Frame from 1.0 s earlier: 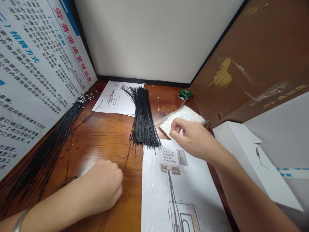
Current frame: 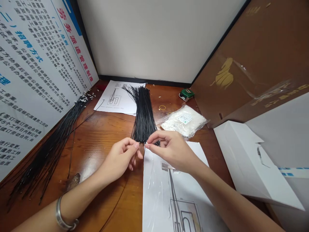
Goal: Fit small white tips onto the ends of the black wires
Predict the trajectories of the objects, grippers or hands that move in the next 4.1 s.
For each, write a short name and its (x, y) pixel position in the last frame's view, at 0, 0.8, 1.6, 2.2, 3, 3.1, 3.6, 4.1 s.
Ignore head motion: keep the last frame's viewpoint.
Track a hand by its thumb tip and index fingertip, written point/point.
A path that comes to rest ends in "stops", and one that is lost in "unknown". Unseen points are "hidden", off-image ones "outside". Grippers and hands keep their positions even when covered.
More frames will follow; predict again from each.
thin black wire: (121, 195) (121, 183) (125, 186) (128, 187) stops
small white tip: (145, 144) (145, 139) (145, 137) (145, 139) stops
left hand: (140, 143)/(139, 153) (144, 141)/(144, 143) (144, 139)/(145, 141) (144, 140)/(145, 143) stops
right hand: (147, 145)/(149, 148) (146, 139)/(144, 141) (149, 136)/(145, 136) (147, 138)/(145, 139) (147, 139)/(146, 139) (146, 138)/(146, 140) (146, 141)/(147, 143) (146, 140)/(145, 140)

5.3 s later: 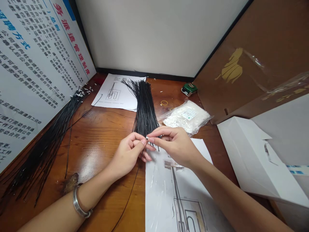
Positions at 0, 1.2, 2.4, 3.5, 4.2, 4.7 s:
left hand: (149, 138)/(146, 143) (148, 139)/(145, 145) (149, 139)/(147, 143) (150, 139)/(149, 143) (152, 143)/(153, 147) (150, 142)/(150, 149)

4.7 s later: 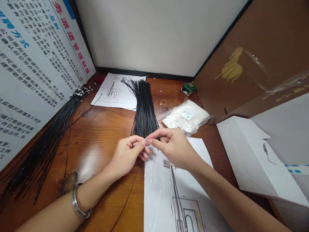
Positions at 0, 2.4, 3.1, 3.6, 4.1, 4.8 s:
thin black wire: (131, 190) (146, 145) (151, 159) (147, 156) (147, 162) (147, 185)
left hand: (148, 141)/(149, 148) (146, 157)/(145, 163) (152, 169)/(145, 177) (147, 163)/(140, 172) (148, 172)/(140, 181) (143, 149)/(148, 168)

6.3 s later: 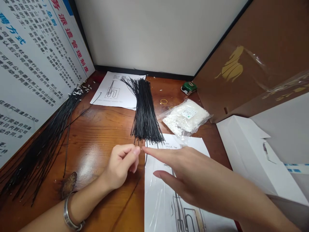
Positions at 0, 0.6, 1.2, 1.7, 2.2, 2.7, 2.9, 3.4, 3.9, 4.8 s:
thin black wire: (133, 192) (123, 194) (117, 193) (120, 193) (122, 193) (121, 194) (119, 194) (127, 191) stops
small white tip: hidden hidden hidden hidden (182, 121) (151, 131) (149, 136) (146, 134) stops
left hand: (139, 149)/(135, 167) (146, 147)/(149, 157) (149, 151)/(147, 158) (143, 141)/(144, 153) (145, 143)/(150, 149) (148, 144)/(152, 157) (149, 147)/(152, 158) (145, 141)/(148, 145) (146, 143)/(151, 147) (146, 141)/(148, 148)
right hand: (162, 174)/(143, 159) (182, 129)/(175, 132) (183, 124)/(180, 124) (184, 125)/(180, 127) (184, 122)/(184, 124) (152, 133)/(151, 136) (149, 135)/(151, 141) (149, 135)/(146, 137) (147, 137)/(143, 138) (148, 137)/(146, 138)

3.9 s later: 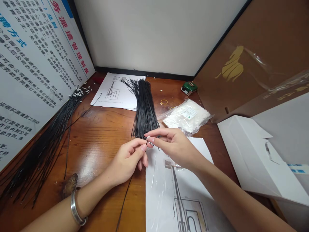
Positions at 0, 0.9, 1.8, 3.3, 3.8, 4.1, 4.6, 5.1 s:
right hand: (148, 138)/(144, 138) (149, 138)/(147, 139) (148, 139)/(145, 141) (150, 135)/(149, 137) (149, 136)/(147, 138) (147, 140)/(146, 141) (147, 141)/(147, 143) (148, 141)/(148, 147)

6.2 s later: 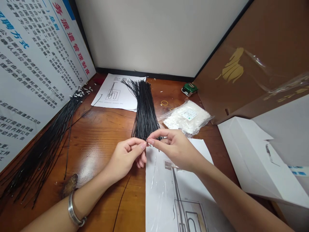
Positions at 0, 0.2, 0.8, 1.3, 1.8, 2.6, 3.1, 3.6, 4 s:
thin black wire: (124, 193) (126, 194) (129, 194) (128, 195) (118, 195) (116, 195) (115, 195) (125, 196) (126, 196)

